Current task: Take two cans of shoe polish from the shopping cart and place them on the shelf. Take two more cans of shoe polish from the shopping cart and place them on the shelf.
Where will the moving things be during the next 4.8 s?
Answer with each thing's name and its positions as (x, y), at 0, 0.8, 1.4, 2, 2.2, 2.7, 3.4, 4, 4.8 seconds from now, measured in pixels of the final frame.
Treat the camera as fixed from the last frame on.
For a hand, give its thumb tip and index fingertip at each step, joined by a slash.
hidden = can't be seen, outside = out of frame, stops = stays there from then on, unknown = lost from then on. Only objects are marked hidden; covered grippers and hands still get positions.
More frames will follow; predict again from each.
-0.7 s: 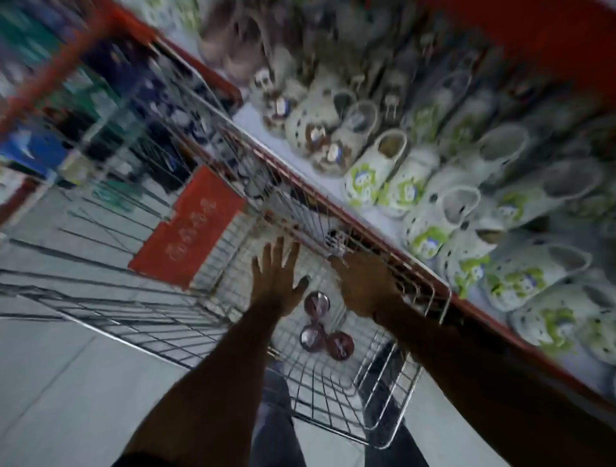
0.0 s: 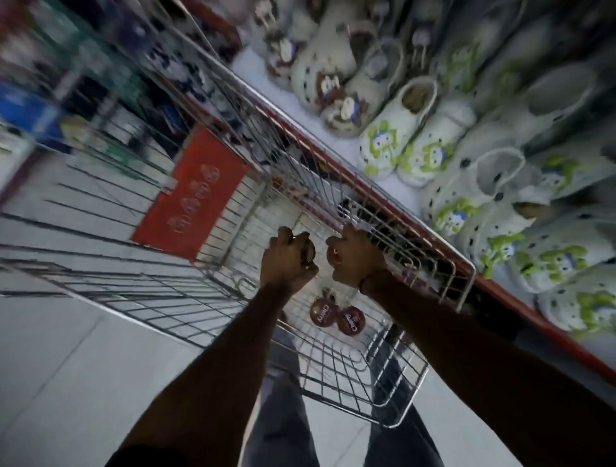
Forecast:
round red shoe polish tin: (305, 251) hidden outside outside stops
round red shoe polish tin: (334, 255) hidden outside outside stops
round red shoe polish tin: (323, 311) (323, 311) (323, 311) (323, 311) (323, 311) (325, 310) (255, 192) hidden outside
round red shoe polish tin: (351, 321) (351, 321) (351, 321) (351, 321) (351, 321) (342, 314) (322, 199) hidden hidden

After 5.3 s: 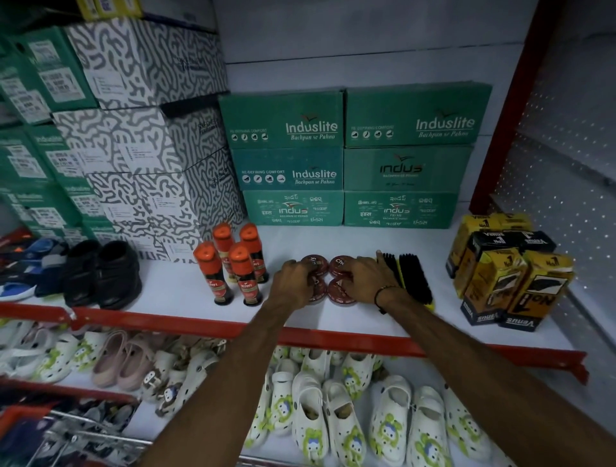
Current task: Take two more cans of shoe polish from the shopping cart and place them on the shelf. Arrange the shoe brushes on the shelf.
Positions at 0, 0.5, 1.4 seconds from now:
left hand: (307, 281)/(316, 264) (317, 272)/(324, 263) (393, 309)/(390, 269)
right hand: (345, 283)/(335, 269) (352, 266)/(346, 251) (419, 307)/(407, 277)

